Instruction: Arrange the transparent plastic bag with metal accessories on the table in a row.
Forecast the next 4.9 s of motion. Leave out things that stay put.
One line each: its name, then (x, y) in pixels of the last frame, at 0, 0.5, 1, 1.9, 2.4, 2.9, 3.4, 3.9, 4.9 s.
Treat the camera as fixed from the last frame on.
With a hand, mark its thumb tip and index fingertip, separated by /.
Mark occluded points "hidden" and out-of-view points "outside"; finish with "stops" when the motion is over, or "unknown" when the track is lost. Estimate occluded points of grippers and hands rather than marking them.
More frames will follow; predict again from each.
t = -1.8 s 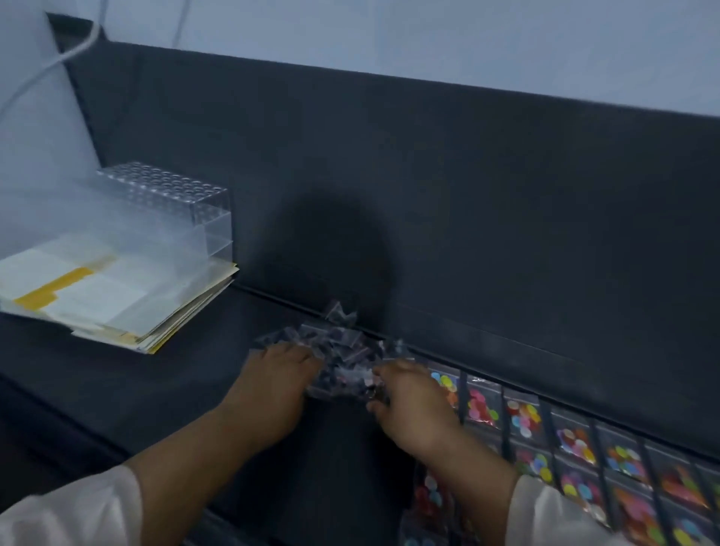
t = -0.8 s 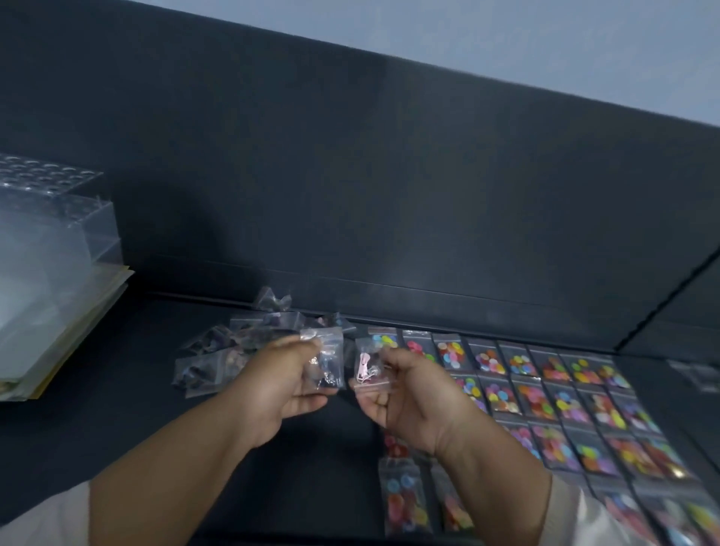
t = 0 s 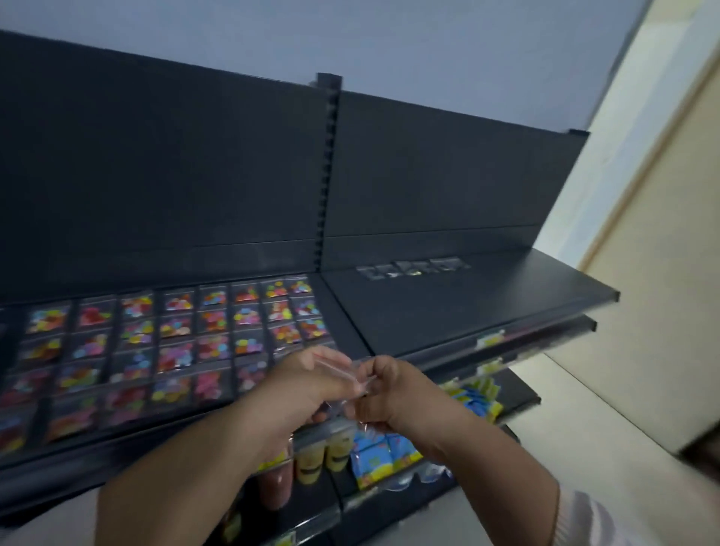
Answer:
small clear bag with dark metal parts: (336, 375) (415, 335) (396, 301) (391, 294) (388, 290) (386, 287) stops
small clear bag with pink zipper pull: (362, 388) (449, 327) (442, 301) (423, 292) (420, 278) (413, 276) (409, 277) hidden hidden
left hand: (362, 389)/(354, 370) (429, 326)/(423, 318) (401, 296)/(401, 289) (428, 294)/(401, 279) (433, 294)/(397, 279) (432, 291)/(395, 277) (429, 293)/(394, 275) (414, 280)/(383, 265) (113, 444)/(39, 395)
right hand: (339, 411)/(349, 386) (439, 326)/(441, 325) (441, 300)/(441, 297) (438, 310)/(421, 304) (438, 289)/(407, 282) (431, 285)/(400, 278) (423, 290)/(400, 277) (413, 287)/(395, 279) (151, 403)/(125, 375)

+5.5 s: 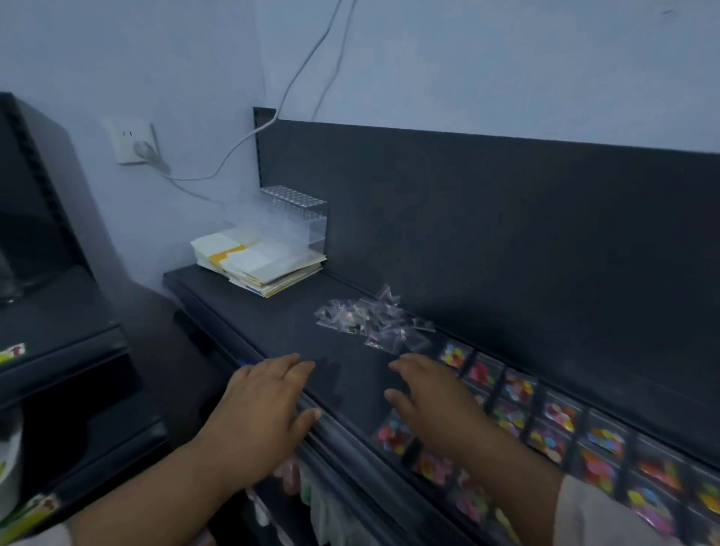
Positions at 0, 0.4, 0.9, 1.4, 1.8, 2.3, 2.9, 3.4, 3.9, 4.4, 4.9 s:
small clear bag with dark and blue metal parts: hidden hidden hidden (337, 326) (331, 321) (417, 359) outside hidden hidden outside outside
small clear bag with red and dark metal parts: hidden hidden (379, 342) (379, 347) (377, 329) (429, 367) outside hidden hidden hidden outside
left hand: (327, 399)/(320, 343) (342, 336)/(337, 301) (335, 300)/(343, 294) (330, 322)/(328, 314) (337, 295)/(334, 291) (411, 345)/(428, 346) outside unknown
right hand: (384, 385)/(387, 355) (377, 342)/(378, 326) (391, 334)/(376, 327) (374, 341)/(371, 333) (372, 322)/(364, 325) (418, 357)/(406, 345) outside unknown

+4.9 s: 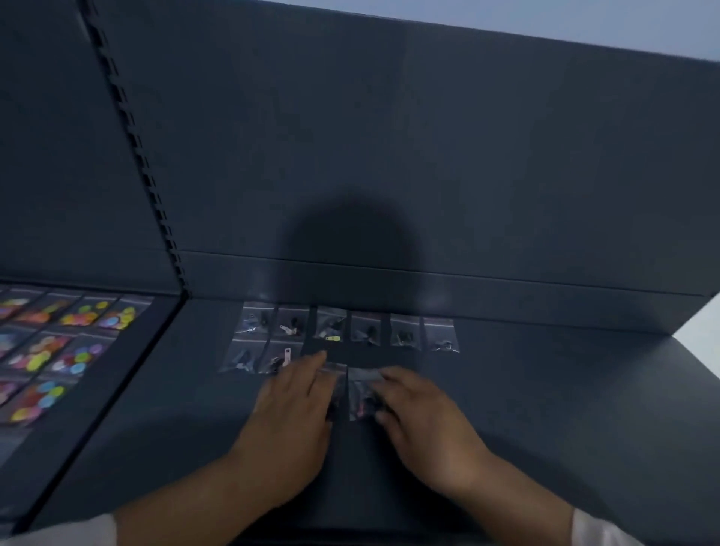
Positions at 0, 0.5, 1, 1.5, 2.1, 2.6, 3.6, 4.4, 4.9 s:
small clear bag with dark and blue metal parts: (334, 388) (328, 368) (325, 362) stops
small clear bag with red and dark metal parts: (364, 393) (366, 373) (361, 362) stops
left hand: (330, 435)/(338, 373) (357, 433)/(334, 400) (352, 427)/(340, 367) (352, 428)/(344, 354) (336, 413)/(315, 341) (335, 408)/(315, 335) outside outside outside
right hand: (375, 407)/(364, 373) (368, 421)/(356, 365) (357, 410)/(351, 356) (355, 406)/(353, 353) (348, 409)/(352, 354) (350, 405)/(349, 349) outside outside outside

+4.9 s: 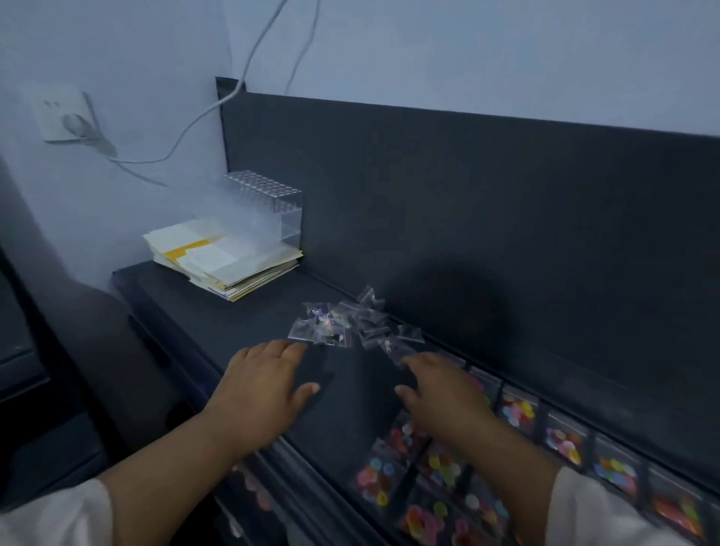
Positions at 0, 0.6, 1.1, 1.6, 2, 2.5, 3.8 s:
small clear bag with dark metal accessories: hidden (308, 323) (302, 315) (314, 328) (337, 337) (479, 528) hidden
small clear bag with silver zipper pull: (397, 350) (389, 348) (379, 350) (380, 360) (382, 357) outside hidden
left hand: (322, 377)/(312, 332) (311, 328)/(309, 308) (303, 319)/(297, 314) (319, 322)/(324, 321) (348, 317)/(350, 323) (496, 542)/(510, 520) unknown
right hand: (394, 381)/(398, 355) (379, 354)/(393, 339) (386, 354)/(385, 355) (380, 357)/(387, 357) (374, 351)/(384, 339) (514, 541)/(514, 545) unknown

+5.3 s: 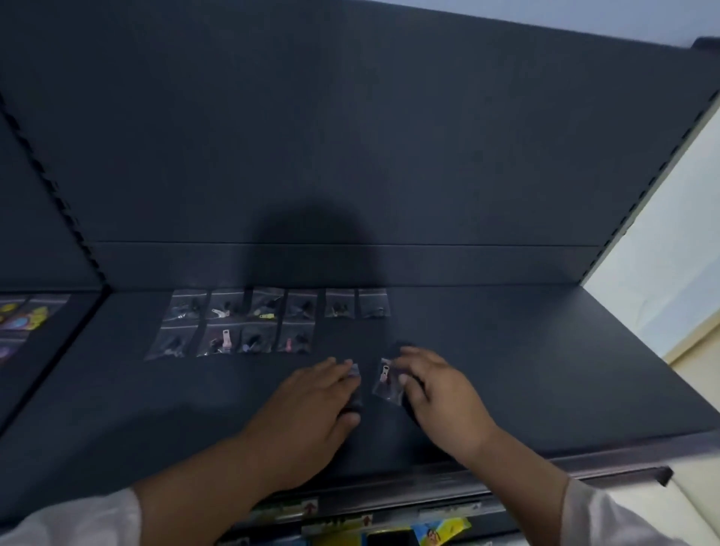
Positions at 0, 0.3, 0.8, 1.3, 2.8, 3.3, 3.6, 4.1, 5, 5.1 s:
small clear bag with dark metal accessories: (351, 384) (345, 374) (345, 365) (340, 336) stops
small clear bag with silver zipper pull: (389, 381) (383, 378) (392, 370) (375, 339) (370, 333) stops
left hand: (368, 405)/(368, 358) (376, 436)/(375, 370) (381, 416)/(371, 355) (376, 387)/(361, 332) (345, 366)/(315, 311) (275, 387)/(254, 322) (81, 457)/(63, 371) unknown
right hand: (402, 374)/(390, 361) (388, 389)/(371, 358) (391, 390)/(374, 360) (371, 366)/(365, 327) (360, 354)/(356, 314) (291, 375)/(286, 332) (124, 429)/(132, 364) outside outside outside

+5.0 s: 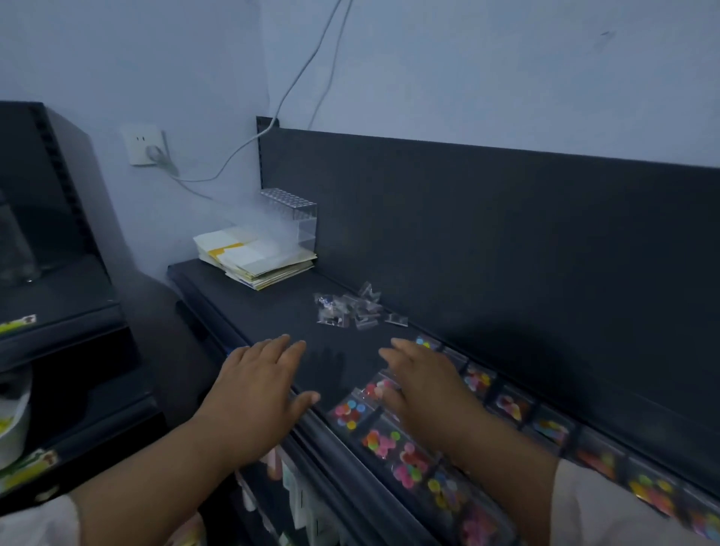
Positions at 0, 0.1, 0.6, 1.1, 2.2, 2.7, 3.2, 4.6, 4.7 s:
small clear bag with purple metal parts: (325, 303) (325, 303) (331, 294) (335, 289) (370, 307) (502, 486) outside outside outside
small clear bag with silver and pink metal parts: (397, 320) (397, 320) (397, 320) (395, 321) (392, 338) outside outside outside outside
left hand: (323, 385)/(309, 326) (327, 367)/(315, 314) (334, 310)/(339, 284) (334, 296)/(343, 286) (370, 315)/(381, 291) (512, 532)/(556, 472) outside outside outside
right hand: (375, 381)/(377, 338) (377, 371)/(378, 331) (368, 319)/(378, 295) (389, 325)/(393, 308) (394, 327)/(386, 318) (522, 517)/(526, 519) outside outside outside

